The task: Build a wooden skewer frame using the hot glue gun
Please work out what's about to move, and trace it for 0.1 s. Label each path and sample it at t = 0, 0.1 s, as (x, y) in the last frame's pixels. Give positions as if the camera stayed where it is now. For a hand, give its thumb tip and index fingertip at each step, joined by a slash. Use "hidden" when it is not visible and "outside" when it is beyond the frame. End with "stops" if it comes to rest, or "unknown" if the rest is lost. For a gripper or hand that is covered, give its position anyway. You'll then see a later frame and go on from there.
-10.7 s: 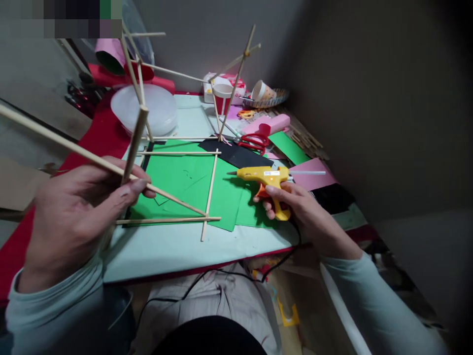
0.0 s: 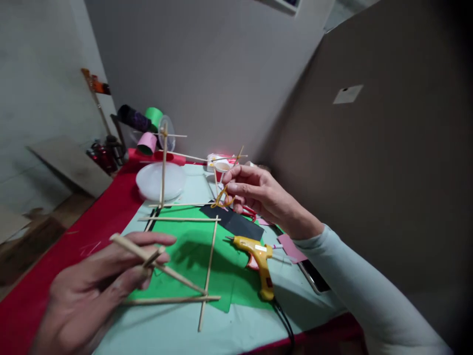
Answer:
yellow rubber band: (219, 198) (201, 213)
right hand: (227, 188)/(227, 182) (207, 203)/(208, 197)

